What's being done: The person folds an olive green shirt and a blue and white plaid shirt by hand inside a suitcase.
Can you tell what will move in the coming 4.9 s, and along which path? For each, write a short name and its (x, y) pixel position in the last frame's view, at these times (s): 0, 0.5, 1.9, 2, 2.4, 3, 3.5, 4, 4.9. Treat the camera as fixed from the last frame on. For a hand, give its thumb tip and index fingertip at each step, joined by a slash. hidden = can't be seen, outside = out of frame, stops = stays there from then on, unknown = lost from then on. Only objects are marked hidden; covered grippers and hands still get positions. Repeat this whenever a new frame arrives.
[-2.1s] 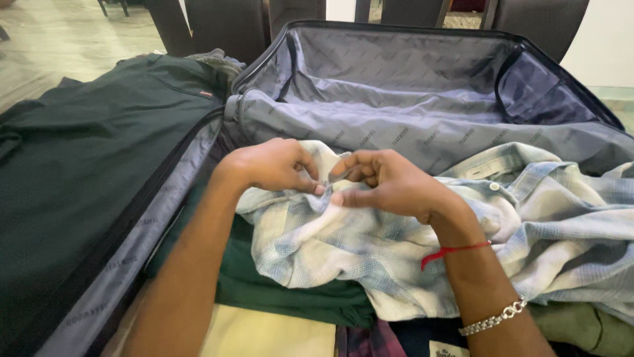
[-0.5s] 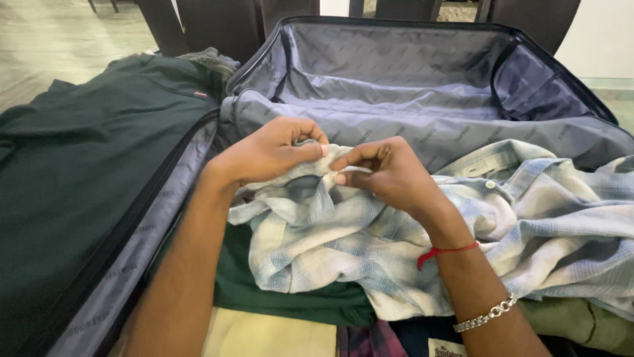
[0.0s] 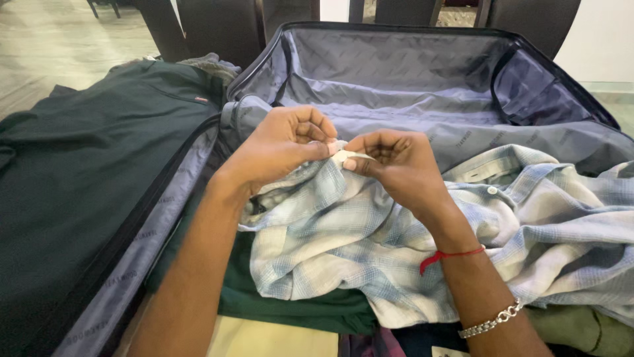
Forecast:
blue and white plaid shirt: (408, 238) (407, 239) (411, 237) (410, 238) (410, 239) (413, 237) (414, 237) (417, 238) (427, 237)
left hand: (332, 152)/(333, 141) (330, 171)/(338, 141) (336, 178)/(344, 156) (340, 172)/(341, 155) (341, 154)/(342, 140) (348, 156)/(352, 126) (349, 171)/(361, 124) (343, 174)/(346, 144) (338, 193)/(340, 167)
right hand: (347, 163)/(346, 149) (341, 172)/(346, 156) (340, 176)/(341, 149) (341, 170)/(340, 150) (348, 156)/(347, 145) (360, 157)/(360, 148) (358, 168)/(363, 154) (356, 165)/(358, 155) (382, 199)/(380, 183)

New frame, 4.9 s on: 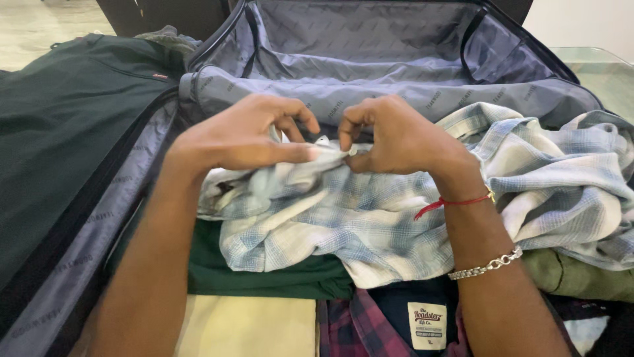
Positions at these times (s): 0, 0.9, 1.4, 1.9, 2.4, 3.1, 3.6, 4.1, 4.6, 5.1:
left hand: (307, 159)/(308, 135) (320, 188)/(345, 138) (303, 155)/(328, 123) (302, 158)/(331, 118) (302, 155)/(333, 117) (304, 152)/(332, 111) (300, 135)/(328, 86) (304, 144)/(333, 100) (321, 136)/(334, 111) (329, 144)/(338, 117)
right hand: (353, 165)/(350, 148) (355, 184)/(346, 172) (361, 191)/(335, 181) (352, 178)/(342, 162) (347, 175)/(343, 158) (341, 170)/(340, 153) (349, 173)/(340, 155) (346, 161)/(354, 144) (346, 144)/(346, 132) (347, 146)/(347, 136)

